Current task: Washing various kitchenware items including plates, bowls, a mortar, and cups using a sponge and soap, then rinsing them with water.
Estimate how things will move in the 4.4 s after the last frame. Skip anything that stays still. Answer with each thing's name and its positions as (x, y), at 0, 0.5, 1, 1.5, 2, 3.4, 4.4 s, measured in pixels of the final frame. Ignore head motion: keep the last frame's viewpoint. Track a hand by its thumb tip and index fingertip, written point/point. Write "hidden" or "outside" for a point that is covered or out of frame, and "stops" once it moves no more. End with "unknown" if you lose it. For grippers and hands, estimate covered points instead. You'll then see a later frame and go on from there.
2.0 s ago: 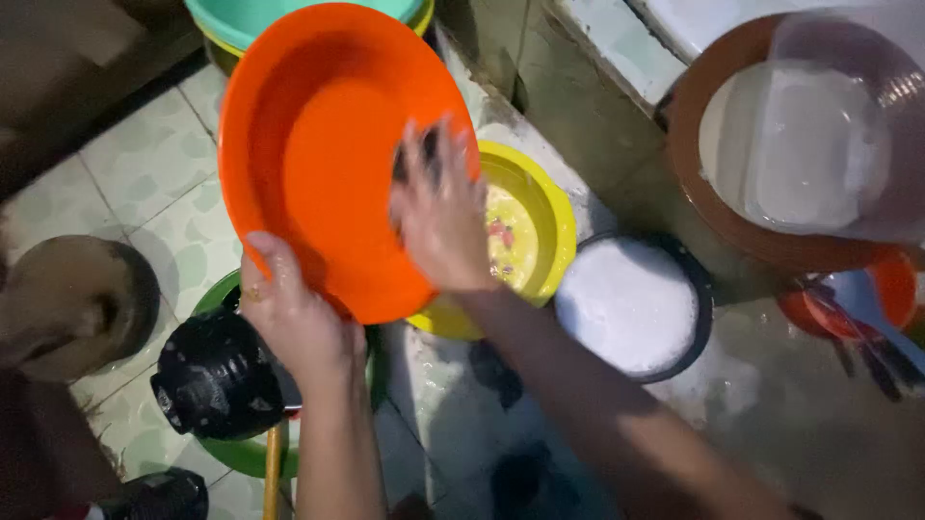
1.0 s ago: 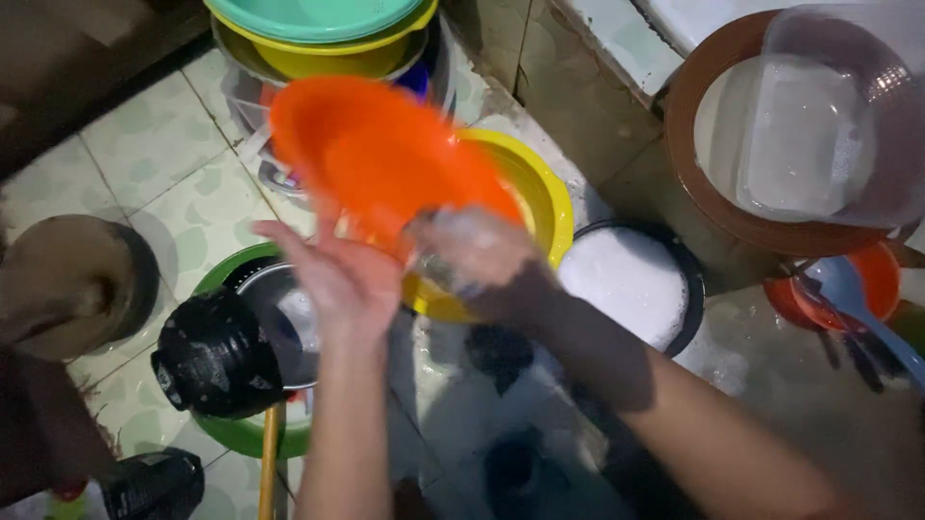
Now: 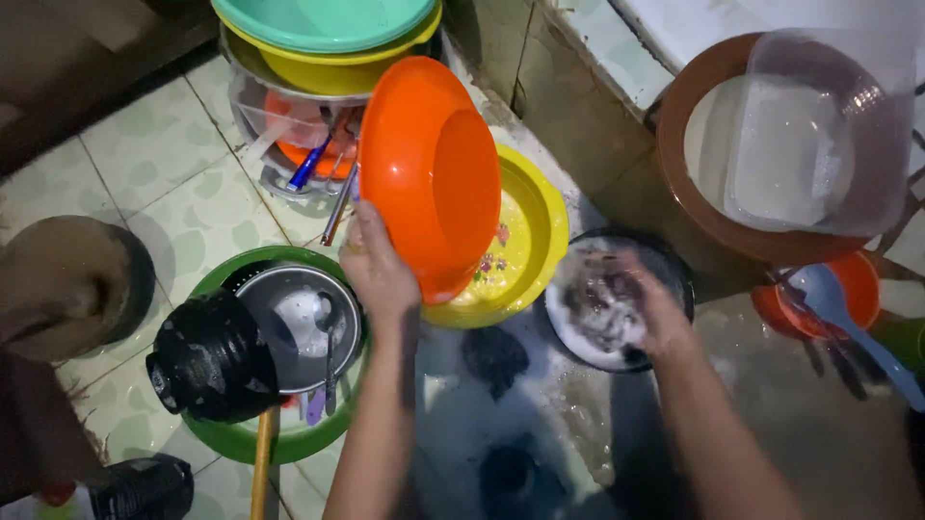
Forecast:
orange plastic basin: (431, 176) (448, 227) (455, 196) (453, 233) (437, 225) (445, 182) (436, 177)
dark worn sponge: (593, 289) (447, 197) (492, 153) (428, 226) (433, 180) (576, 275) (442, 168)
left hand: (364, 210)/(397, 214) (398, 218)/(417, 236) (417, 216)/(417, 212) (390, 202)/(389, 199) (376, 201)/(380, 232) (363, 215)/(395, 213) (350, 224)/(379, 216)
right hand: (610, 263)/(589, 262) (427, 101)/(418, 49) (463, 11)/(485, 54) (337, 134)/(387, 132) (383, 44)/(408, 69) (603, 249)/(579, 244) (411, 237)/(419, 186)

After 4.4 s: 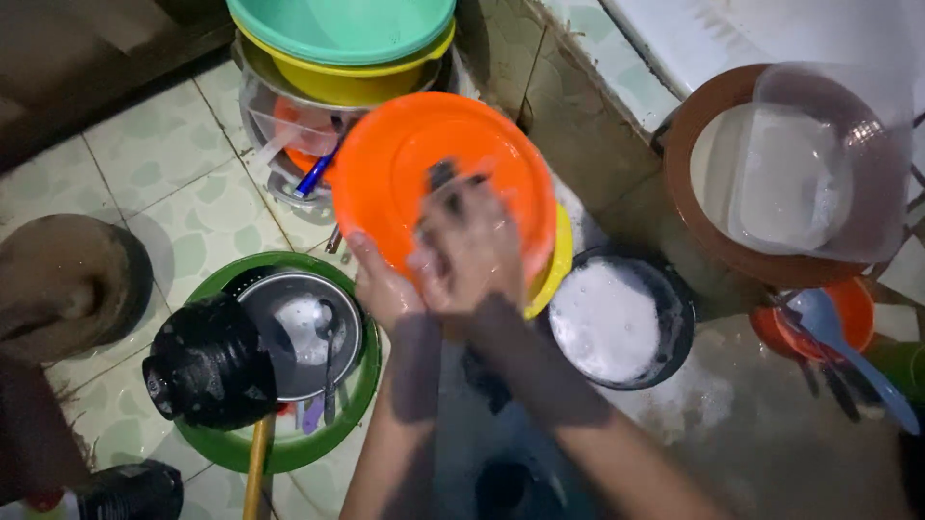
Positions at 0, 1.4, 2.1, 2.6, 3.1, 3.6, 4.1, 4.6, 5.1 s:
orange plastic basin: (441, 195) (496, 246) (493, 211) (483, 213) (449, 193) (456, 204) (422, 205) (451, 185) (772, 127)
dark worn sponge: (451, 188) (484, 195) (428, 236) (400, 211) (410, 247) (420, 148) (487, 172) (591, 285) (626, 298)
left hand: (354, 238)/(382, 231) (392, 262)/(434, 241) (389, 257)/(422, 273) (371, 258)/(406, 239) (345, 257)/(382, 227) (393, 229)/(399, 218) (366, 219)/(380, 208) (331, 174)/(366, 165) (682, 157)/(692, 134)
right hand: (417, 255)/(427, 204) (507, 183)/(512, 156) (431, 276)/(411, 232) (406, 267)/(386, 212) (392, 259)/(397, 244) (393, 163)/(412, 115) (476, 188)/(492, 144) (597, 254)/(602, 242) (611, 304)/(612, 289)

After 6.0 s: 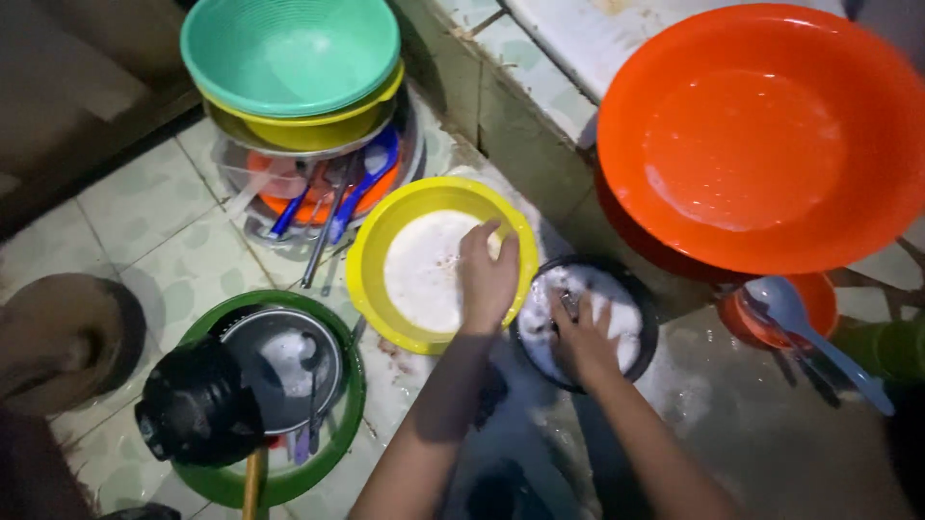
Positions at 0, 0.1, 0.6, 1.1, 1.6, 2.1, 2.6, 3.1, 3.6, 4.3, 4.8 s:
dark worn sponge: (569, 306) (564, 302) (551, 319) (336, 239) (444, 226) (434, 320) (422, 286) (423, 289) (399, 291) (441, 336) (404, 222)
yellow basin with flower print: (438, 264) (438, 264) (395, 276) (385, 256) (353, 253) (365, 262) (376, 291) (361, 294) (367, 277) (381, 270) (373, 276)
left hand: (514, 239)/(493, 223) (475, 263)/(440, 242) (364, 290)/(330, 276) (345, 255)/(359, 266) (368, 271)/(365, 280) (369, 286)/(362, 282) (349, 319)/(366, 326) (358, 326)/(351, 320) (370, 314)/(369, 317) (374, 312)/(367, 325) (371, 323)/(367, 310)
right hand: (549, 338)/(549, 292) (560, 329)/(549, 293) (573, 305)/(553, 295) (343, 258)/(349, 238) (447, 248)/(437, 204) (430, 338)/(406, 326) (398, 313)/(406, 277) (399, 324)/(415, 294) (390, 335)/(386, 303) (433, 350)/(447, 351) (421, 251)/(394, 246)

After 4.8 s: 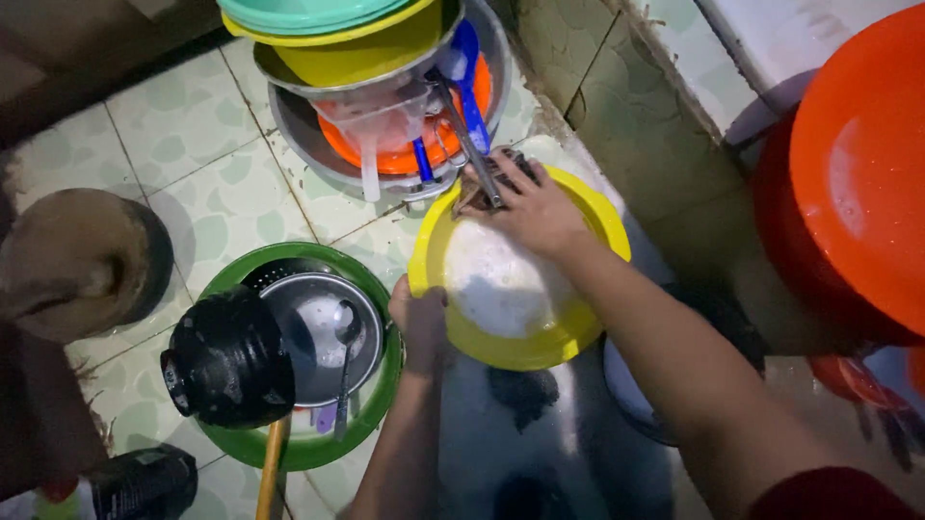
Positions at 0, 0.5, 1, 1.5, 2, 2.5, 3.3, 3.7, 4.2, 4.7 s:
dark worn sponge: (494, 181) (518, 243) (511, 317) (707, 227) (706, 231) (657, 234) (707, 308) (763, 267) (686, 345) (598, 196)
yellow basin with flower print: (520, 267) (526, 262) (525, 268) (558, 252) (554, 199) (508, 180) (483, 190) (576, 157) (570, 158) (592, 189)
steel wool scourer: (522, 390) (522, 390) (522, 390) (522, 390) (522, 390) (503, 312) (489, 320) (510, 333) (510, 333) hidden
left hand: (441, 291)/(438, 275) (435, 262)/(440, 274) (444, 279)/(438, 276) (466, 283)/(464, 267) (489, 303)/(483, 291) (510, 319)/(492, 312) (487, 286)/(482, 275) (504, 291)/(521, 265) (494, 278)/(489, 246) (473, 254)/(499, 233)
right hand: (509, 218)/(477, 208) (494, 279)/(491, 233) (496, 342)/(485, 319) (644, 258)/(726, 195) (670, 239)/(695, 191) (620, 237)/(644, 201) (642, 289)/(692, 273) (703, 248)/(745, 212) (661, 345)/(676, 322) (591, 214)/(605, 160)

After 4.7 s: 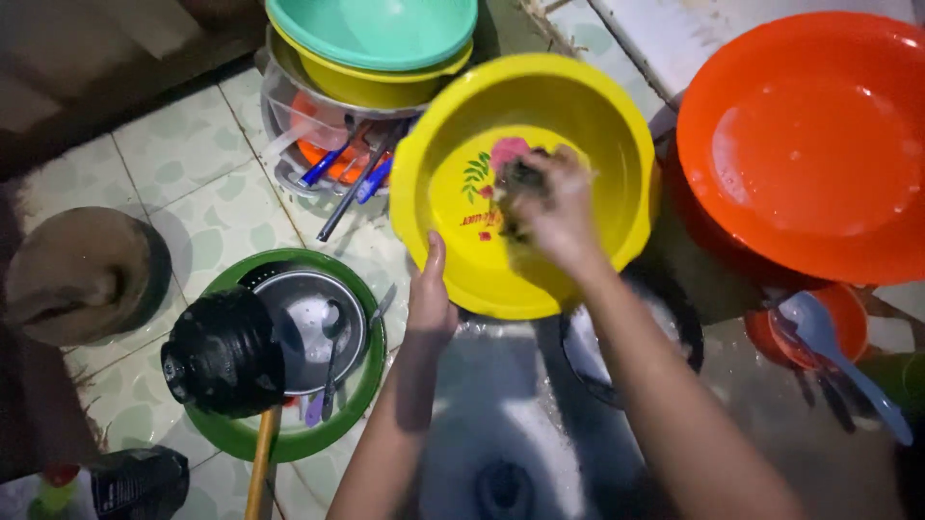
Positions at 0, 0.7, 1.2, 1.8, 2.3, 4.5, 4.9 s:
dark worn sponge: (526, 188) (427, 236) (607, 155) (466, 219) (583, 85) (548, 253) (555, 272)
yellow basin with flower print: (523, 185) (477, 163) (444, 147) (457, 143) (448, 149) outside outside
left hand: (430, 236)/(454, 226) (404, 235)/(413, 232) (340, 239)/(394, 220) (398, 216)/(418, 205) (328, 209)/(360, 220) outside (389, 18)/outside
right hand: (521, 201)/(530, 161) (428, 282)/(420, 235) (550, 140)/(582, 137) (438, 283)/(444, 226) (560, 13)/(521, 8) (561, 218)/(558, 232) (556, 245)/(554, 251)

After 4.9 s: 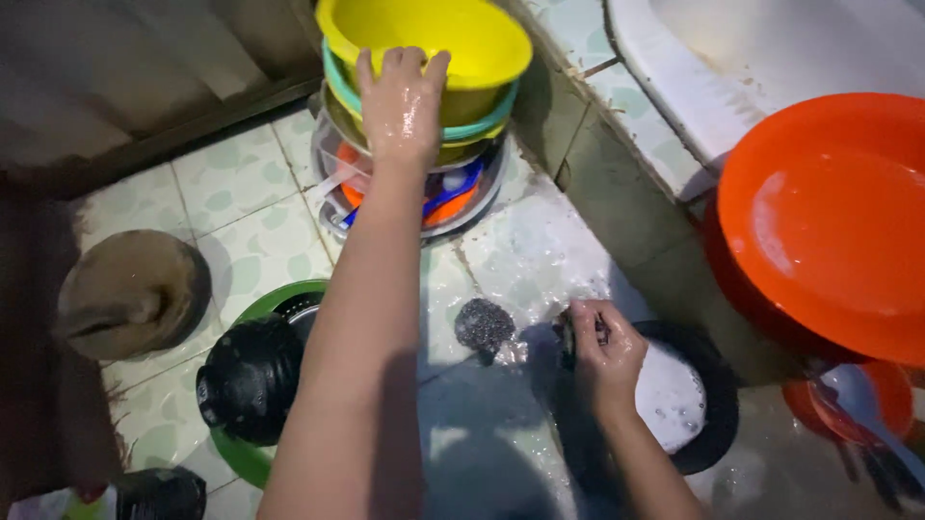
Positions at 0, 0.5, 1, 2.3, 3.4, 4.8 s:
dark worn sponge: (578, 332) (647, 357) (539, 323) (522, 318) (570, 344) (529, 263)
yellow basin with flower print: (426, 46) (426, 79) (426, 79) (426, 79) (426, 79) hidden
black soap bowl: (665, 397) (655, 390) (570, 326) (537, 319) stops
stone pestle: (108, 313) (108, 313) (112, 320) (523, 306) (532, 329) (509, 311)
left hand: (428, 85)/(437, 66) (213, 234)/(181, 198) (85, 335)/(83, 305) (505, 311)/(548, 325) (510, 303)/(547, 341) (507, 317)/(494, 324)
right hand: (580, 305)/(578, 310) (633, 350)/(670, 349) (533, 336)/(537, 303) (504, 320)/(521, 297) (550, 286)/(542, 261) (528, 254)/(537, 259)

